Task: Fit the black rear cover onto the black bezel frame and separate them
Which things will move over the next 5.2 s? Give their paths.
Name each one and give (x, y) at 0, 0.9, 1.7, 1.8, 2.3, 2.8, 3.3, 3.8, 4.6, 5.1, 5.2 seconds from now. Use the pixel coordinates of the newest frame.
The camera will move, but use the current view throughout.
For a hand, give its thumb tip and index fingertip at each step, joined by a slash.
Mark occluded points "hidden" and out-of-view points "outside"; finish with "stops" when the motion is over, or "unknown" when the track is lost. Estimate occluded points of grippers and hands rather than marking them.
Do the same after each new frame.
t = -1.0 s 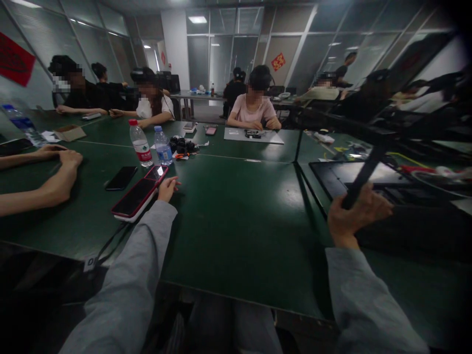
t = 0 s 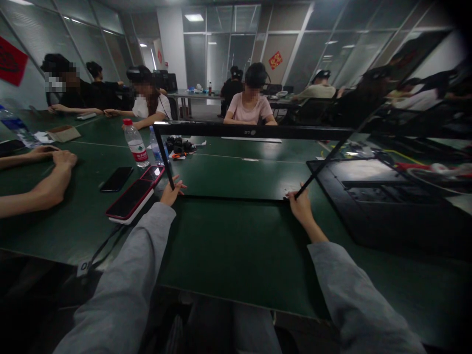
black bezel frame: (242, 165) (232, 180) (232, 186) stops
left hand: (183, 180)/(179, 176) (181, 187)/(180, 186) stops
right hand: (288, 193)/(295, 186) (289, 194)/(286, 195) stops

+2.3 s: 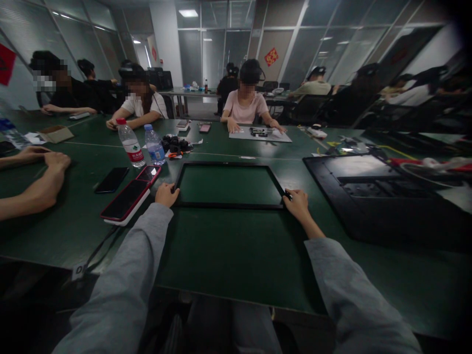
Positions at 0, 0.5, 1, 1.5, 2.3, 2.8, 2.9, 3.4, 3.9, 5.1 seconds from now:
left hand: (178, 189)/(176, 186) (177, 188)/(176, 186) (177, 189)/(176, 186) (178, 189)/(177, 186) (177, 189)/(176, 185) (177, 189)/(176, 185) (178, 188)/(176, 185) (178, 189)/(176, 185) (177, 187)/(176, 180) (194, 201)/(186, 198)

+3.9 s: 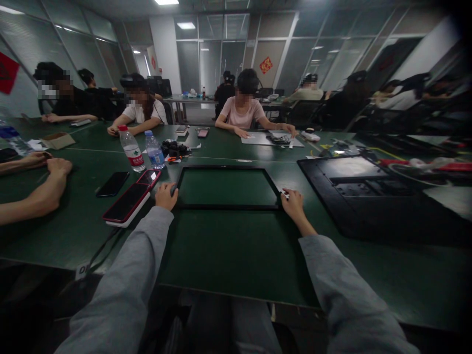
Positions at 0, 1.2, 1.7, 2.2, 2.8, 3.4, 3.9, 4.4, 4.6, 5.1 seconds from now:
black bezel frame: (226, 188) (226, 183) (228, 163) (229, 156) (232, 177) stops
black rear cover: (369, 194) hidden (360, 188) (263, 181) (232, 181) stops
left hand: (176, 190)/(175, 183) (193, 202)/(185, 200) (189, 194)/(183, 194) (185, 191)/(180, 191) (195, 201)/(187, 196) (195, 206)/(188, 201) (184, 191)/(180, 184) (181, 185)/(179, 186) stops

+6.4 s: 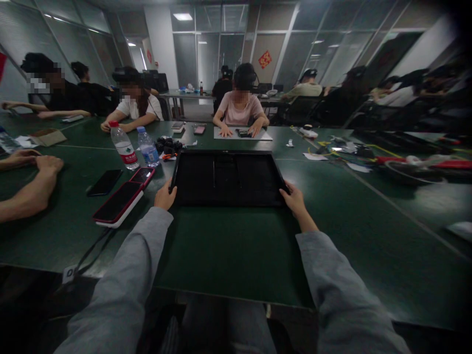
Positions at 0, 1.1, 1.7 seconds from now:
black bezel frame: (228, 178) (226, 181) (232, 188)
black rear cover: (228, 179) (226, 182) (232, 189)
right hand: (279, 188)/(280, 179) (280, 193)/(283, 186) (286, 197)/(290, 187)

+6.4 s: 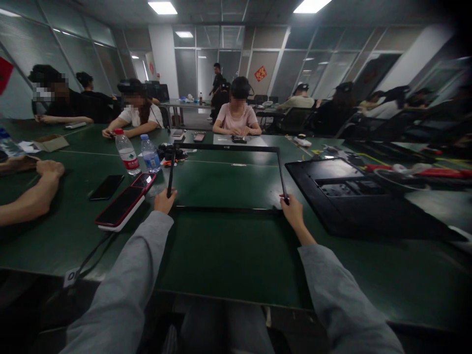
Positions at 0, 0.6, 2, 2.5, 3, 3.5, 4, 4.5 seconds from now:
black bezel frame: (227, 178) (228, 189) (228, 188) (227, 158) (226, 153) (232, 180) (231, 183) (231, 185)
black rear cover: (355, 193) (355, 193) hidden (338, 186) (280, 186) (232, 185) stops
left hand: (176, 191)/(174, 189) (176, 194)/(176, 194) (193, 205)/(187, 202) (188, 192)/(182, 192) (185, 189)/(178, 189) (193, 200)/(186, 196) (193, 204)/(187, 199) (192, 200)/(185, 187)

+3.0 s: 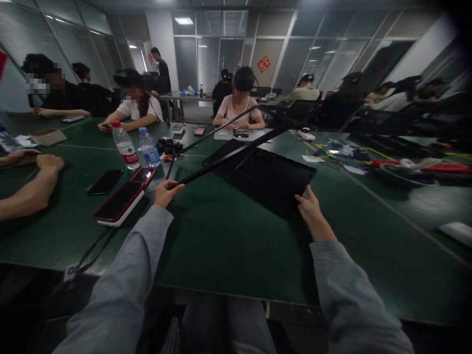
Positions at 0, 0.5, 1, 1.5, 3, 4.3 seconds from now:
black bezel frame: (227, 147) (233, 175) (232, 178) (232, 180) (224, 178) (230, 188)
black rear cover: (283, 181) (233, 180) (232, 181) (232, 181) (224, 179) (230, 189)
left hand: (185, 185)/(178, 184) (193, 195)/(186, 191) (194, 199)/(188, 194) (193, 195)/(185, 182) (189, 188)/(178, 175) (171, 183)/(172, 185)

